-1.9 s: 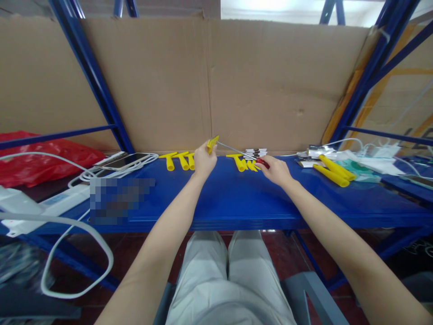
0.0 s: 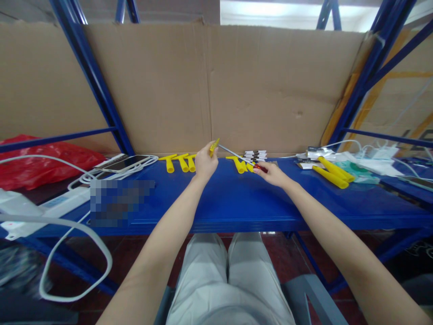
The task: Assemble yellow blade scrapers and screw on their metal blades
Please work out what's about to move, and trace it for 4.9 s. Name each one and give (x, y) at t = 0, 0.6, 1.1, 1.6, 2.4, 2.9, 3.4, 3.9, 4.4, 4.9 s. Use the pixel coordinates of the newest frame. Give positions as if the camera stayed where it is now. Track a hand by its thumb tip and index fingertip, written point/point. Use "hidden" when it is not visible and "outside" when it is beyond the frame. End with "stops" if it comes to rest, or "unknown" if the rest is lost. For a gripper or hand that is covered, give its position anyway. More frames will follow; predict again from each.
yellow T-shaped scraper: (213, 148) (214, 148) (214, 148) (215, 149) (218, 168) (220, 171) (207, 178) (217, 181) stops
red-handled screwdriver: (254, 165) (254, 167) (255, 168) (268, 177) (272, 175) (268, 173) stops
left hand: (215, 148)/(215, 142) (216, 148)/(218, 142) (217, 148)/(217, 142) (217, 150)/(218, 143) (216, 173)/(214, 162) (216, 169)/(214, 158) (211, 171)/(207, 165) (220, 177)/(216, 171) (218, 168)/(221, 165) (225, 169)/(232, 168)
right hand: (253, 169)/(256, 173) (252, 171)/(259, 169) (254, 171)/(259, 170) (268, 182)/(270, 180) (272, 180)/(273, 176) (272, 178)/(272, 171) (272, 176)/(271, 171) (272, 175)/(271, 170) (273, 169)/(271, 164) unknown

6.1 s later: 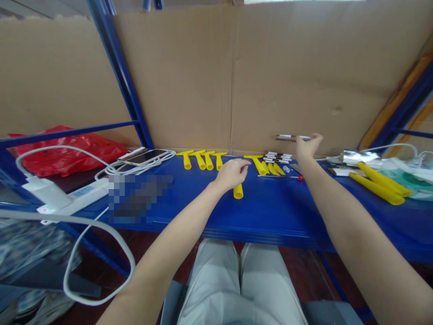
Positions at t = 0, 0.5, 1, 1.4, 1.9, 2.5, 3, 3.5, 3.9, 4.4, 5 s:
yellow T-shaped scraper: (238, 188) (238, 188) (241, 178) (250, 175) (228, 145) (245, 141) (223, 140) (251, 153) (264, 171) (266, 176) (270, 181)
black and white packaging card: (292, 138) (295, 139) (288, 137) (278, 140) (267, 146) (252, 154) (248, 160) (252, 154) stops
left hand: (245, 167)/(251, 164) (242, 169)/(232, 174) (242, 171)/(240, 173) (245, 163)/(247, 163) (220, 136)/(222, 136) (231, 129)/(233, 130) (210, 130)/(210, 132) (242, 137)/(242, 140) (239, 146)/(249, 149) (239, 150)/(241, 152) (240, 155)/(241, 152)
right hand: (298, 136)/(310, 133) (302, 149)/(306, 148) (288, 151)/(293, 148) (282, 153)/(286, 149) (275, 153)/(282, 153) (263, 156)/(271, 157) stops

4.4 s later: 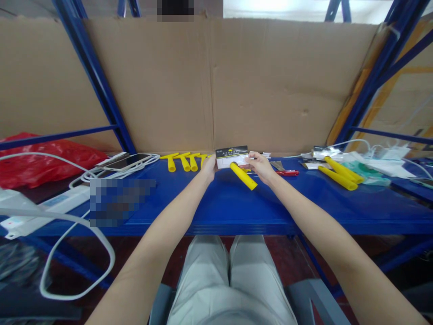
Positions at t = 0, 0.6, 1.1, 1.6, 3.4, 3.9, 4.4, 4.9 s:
yellow T-shaped scraper: (239, 172) (241, 176) (247, 180) (253, 178) (329, 175) stops
black and white packaging card: (232, 157) (232, 158) (236, 157) (237, 158) (312, 157) stops
left hand: (221, 151)/(223, 153) (222, 156)/(223, 153) (218, 145)/(232, 151) (233, 157)/(231, 158) (227, 164)/(225, 159) (230, 166)/(230, 163) (231, 172)/(233, 171) (234, 175)/(235, 166)
right hand: (242, 157)/(248, 158) (243, 157)/(248, 157) (247, 157)/(250, 157) (248, 156)/(252, 157) (317, 163)/(309, 162) (313, 168)/(309, 166) unknown

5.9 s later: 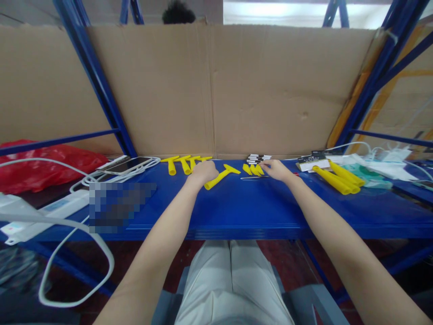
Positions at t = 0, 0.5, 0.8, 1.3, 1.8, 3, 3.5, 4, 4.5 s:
red-handled screwdriver: (267, 177) (267, 177) (267, 177) (279, 178) (288, 178) (294, 181) stops
metal scraper blade: hidden hidden hidden hidden (279, 169) (277, 168) (277, 168) (262, 167) (242, 166)
left hand: (212, 173)/(213, 174) (220, 180)/(229, 171) (224, 179)/(229, 170) (228, 181)/(230, 177) (225, 182)/(229, 178) (230, 180)/(233, 177) (231, 181)/(233, 178) (233, 181)/(235, 176) (233, 178)/(239, 170)
right hand: (261, 165)/(256, 166) (269, 163)/(265, 164) (273, 170)/(270, 172) (285, 178)/(280, 180) (292, 177)/(286, 179) (279, 171)/(280, 171) (279, 172)/(279, 172) unknown

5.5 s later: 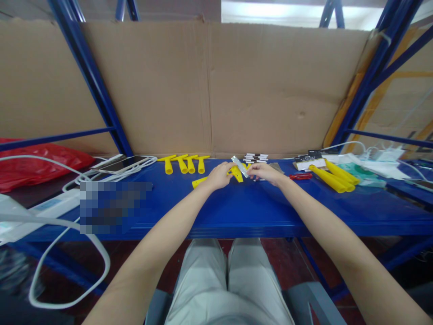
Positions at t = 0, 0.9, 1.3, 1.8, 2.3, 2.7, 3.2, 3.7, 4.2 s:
metal scraper blade: (239, 166) (255, 169) (253, 171) (252, 173) (253, 174) (248, 177) stops
left hand: (230, 175)/(237, 165) (230, 178)/(235, 172) (231, 179)/(236, 172) (231, 179)/(238, 172) (234, 180)/(240, 168) (236, 180)/(243, 168) (238, 179)/(247, 174) stops
right hand: (247, 174)/(247, 175) (253, 157)/(258, 161) (250, 158)/(256, 161) (249, 160)/(255, 163) (249, 160)/(254, 163) (244, 165)/(248, 167) stops

